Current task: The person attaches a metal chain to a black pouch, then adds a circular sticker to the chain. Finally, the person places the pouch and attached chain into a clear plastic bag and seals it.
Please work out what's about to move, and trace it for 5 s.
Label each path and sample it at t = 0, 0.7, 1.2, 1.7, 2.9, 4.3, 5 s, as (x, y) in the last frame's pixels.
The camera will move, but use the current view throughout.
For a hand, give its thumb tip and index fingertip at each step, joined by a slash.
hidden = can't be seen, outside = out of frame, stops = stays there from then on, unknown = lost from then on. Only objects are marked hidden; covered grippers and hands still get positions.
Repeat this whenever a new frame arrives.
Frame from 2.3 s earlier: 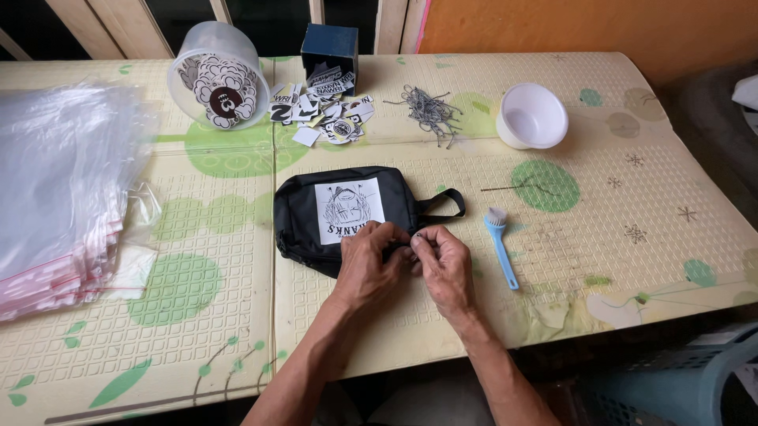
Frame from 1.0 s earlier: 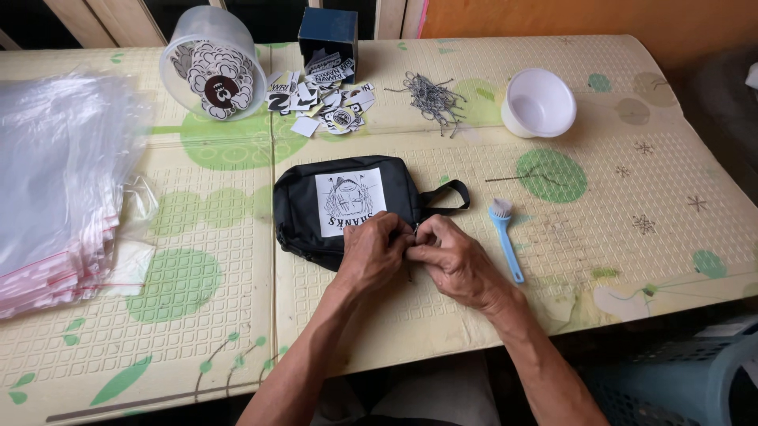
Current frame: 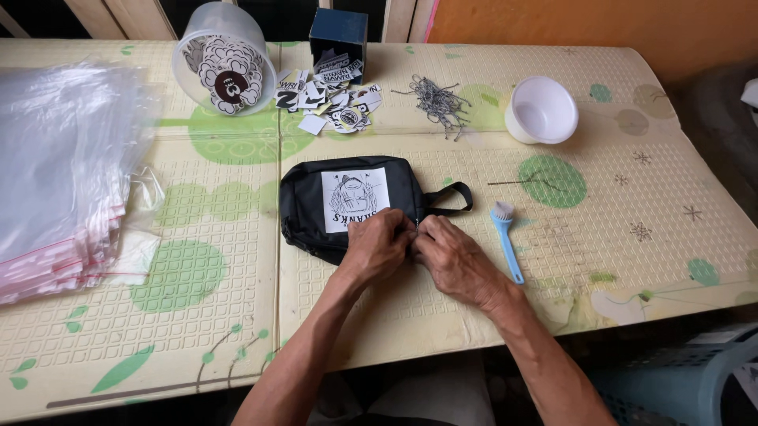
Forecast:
right hand: (412, 251)/(418, 253) (419, 228)/(421, 230) (423, 234)/(420, 235) (430, 238)/(431, 225) (427, 242)/(424, 237) (422, 237)/(420, 236) (423, 235)/(422, 232)

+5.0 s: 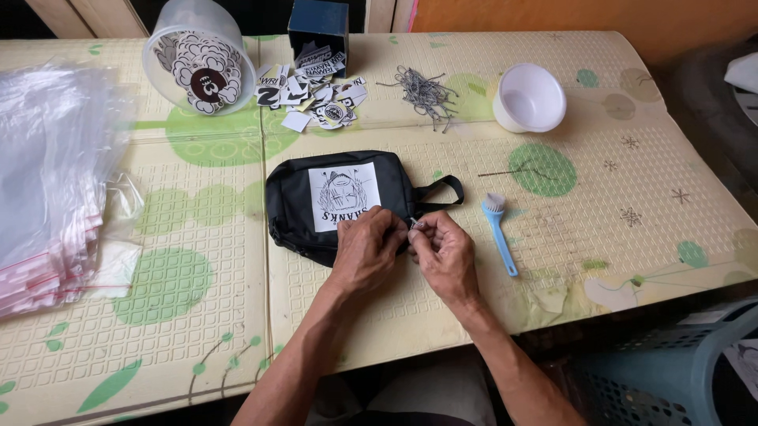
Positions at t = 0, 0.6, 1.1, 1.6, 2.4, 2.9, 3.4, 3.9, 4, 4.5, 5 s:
black pouch with white printed patch: (338, 205) (338, 204) (337, 205) (339, 205) (340, 203) (341, 202) (340, 205) (341, 203) (340, 202) (340, 203) (321, 200)
small metal ball chain: (412, 224) (409, 230) (403, 237) (407, 235) (414, 236) (407, 238) (404, 233) stops
small rectangular NAWRI sticker: hidden hidden hidden hidden hidden hidden hidden hidden hidden (374, 88) (291, 149)
left hand: (405, 236)/(402, 237) (405, 235)/(399, 234) (403, 243)/(399, 229) (401, 238)/(401, 236) (381, 231)/(386, 233) (393, 241)/(390, 233) (321, 227)/(304, 209) (314, 214)/(296, 206) (313, 213)/(296, 204) (311, 213)/(295, 204) (257, 169)/(266, 160)
right hand: (414, 231)/(413, 228) (415, 230)/(407, 232) (413, 235)/(408, 241) (410, 234)/(408, 239) (411, 240)/(419, 232) (411, 235)/(415, 235) (391, 189)/(399, 191) (364, 91)/(357, 85) (360, 95)/(353, 88) (372, 80)/(371, 84) (312, 155)/(300, 144)

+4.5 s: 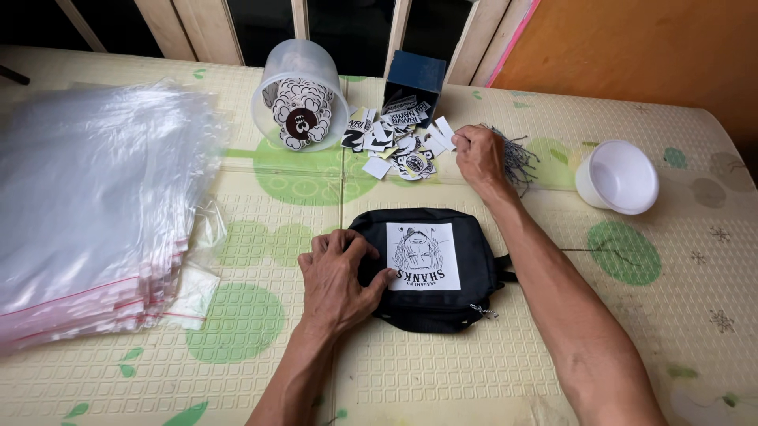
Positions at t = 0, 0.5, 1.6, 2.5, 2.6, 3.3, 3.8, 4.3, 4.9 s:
small rectangular NAWRI sticker: (455, 144) (390, 212) (394, 249) (399, 260) stops
left hand: (390, 274)/(374, 261) (354, 230)/(360, 220) (392, 273)/(382, 259) (365, 270)/(357, 245) (364, 269)/(355, 243) (296, 125)/(271, 112) (286, 136)/(266, 130) (342, 172)/(335, 165) (467, 327)/(478, 307)
right hand: (455, 137)/(453, 140) (408, 223)/(399, 210) (399, 262)/(404, 256) (401, 263)/(398, 263) (408, 259)/(404, 252) (497, 238)/(486, 228) (474, 248)/(479, 236) (496, 254)/(497, 246) (499, 323)/(500, 316)

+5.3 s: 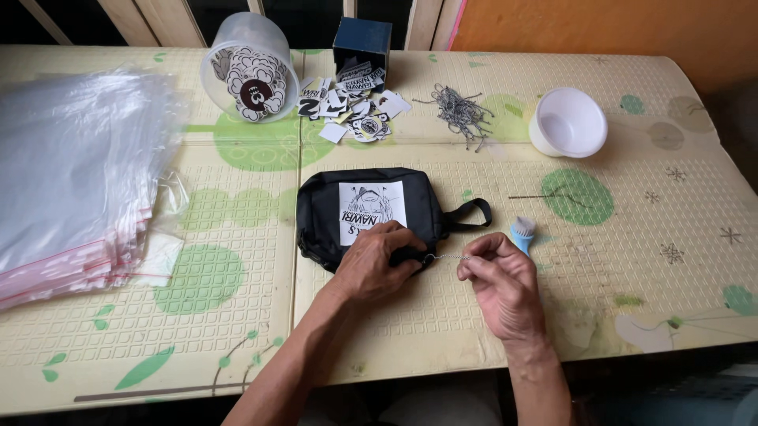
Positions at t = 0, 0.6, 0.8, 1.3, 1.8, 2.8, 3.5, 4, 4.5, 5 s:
small metal ball chain: (450, 257) (448, 250) (448, 250) (441, 237) (436, 246) (436, 249) (421, 251) (427, 245) (427, 245) (430, 253)
left hand: (415, 266)/(420, 252) (424, 268)/(413, 257) (424, 263)/(413, 261) (412, 253)/(411, 253) (416, 254)/(414, 255) (407, 237)/(414, 237) (417, 255)/(416, 244) (423, 244)/(427, 236) (421, 244)/(424, 230) (427, 253)/(426, 239)
right hand: (470, 261)/(472, 250) (459, 259)/(457, 251) (458, 258)/(456, 250) (459, 257)/(453, 246) (445, 239)/(439, 226) (445, 244)/(449, 236) (427, 254)/(438, 244) (426, 250)/(440, 243) (429, 252)/(431, 246) (431, 260)/(432, 255)

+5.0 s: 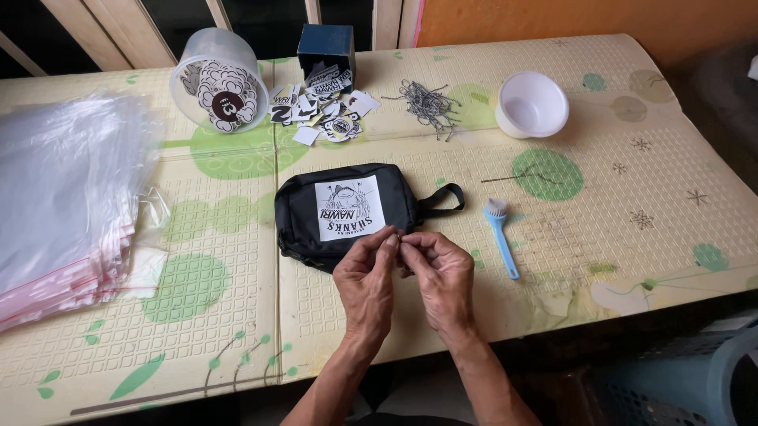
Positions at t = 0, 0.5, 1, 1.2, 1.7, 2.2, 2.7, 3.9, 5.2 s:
small metal ball chain: (399, 238) (403, 266) (413, 261) (411, 255) (417, 246) (411, 245) (404, 246) (407, 241) (402, 239)
left hand: (395, 238)/(394, 225) (399, 253)/(387, 239) (401, 248)/(388, 236) (405, 245)/(395, 239) (411, 241)/(403, 237) (399, 249)/(392, 225) (395, 247)/(392, 226) (393, 240)/(395, 222) (391, 234)/(393, 225)
right hand: (402, 246)/(403, 240) (397, 266)/(400, 259) (404, 260)/(407, 253) (409, 256)/(407, 252) (419, 252)/(416, 253) (419, 244)/(419, 248) (410, 245)/(412, 251) (409, 243)/(410, 240) (411, 243)/(407, 242)

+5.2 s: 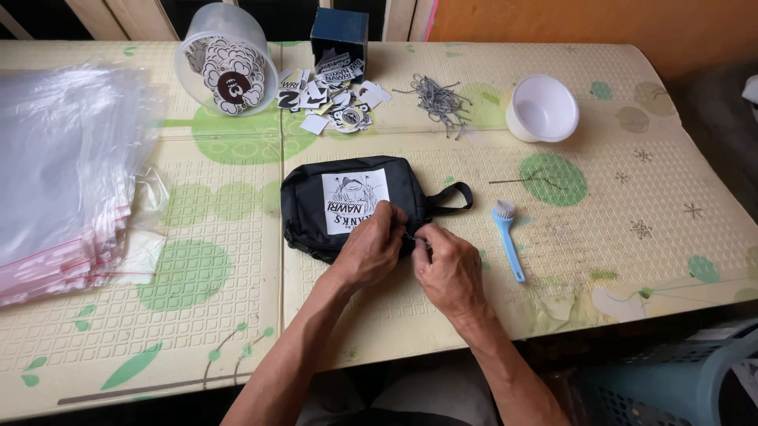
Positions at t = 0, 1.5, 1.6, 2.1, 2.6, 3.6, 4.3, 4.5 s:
left hand: (401, 231)/(402, 222) (397, 225)/(401, 220) (397, 225)/(401, 220) (399, 228)/(395, 215) (399, 225)/(398, 220) (232, 88)/(198, 88) (207, 82)/(204, 90) (205, 86)/(206, 97)
right hand: (420, 241)/(417, 240) (406, 236)/(407, 232) (407, 233)/(406, 232) stops

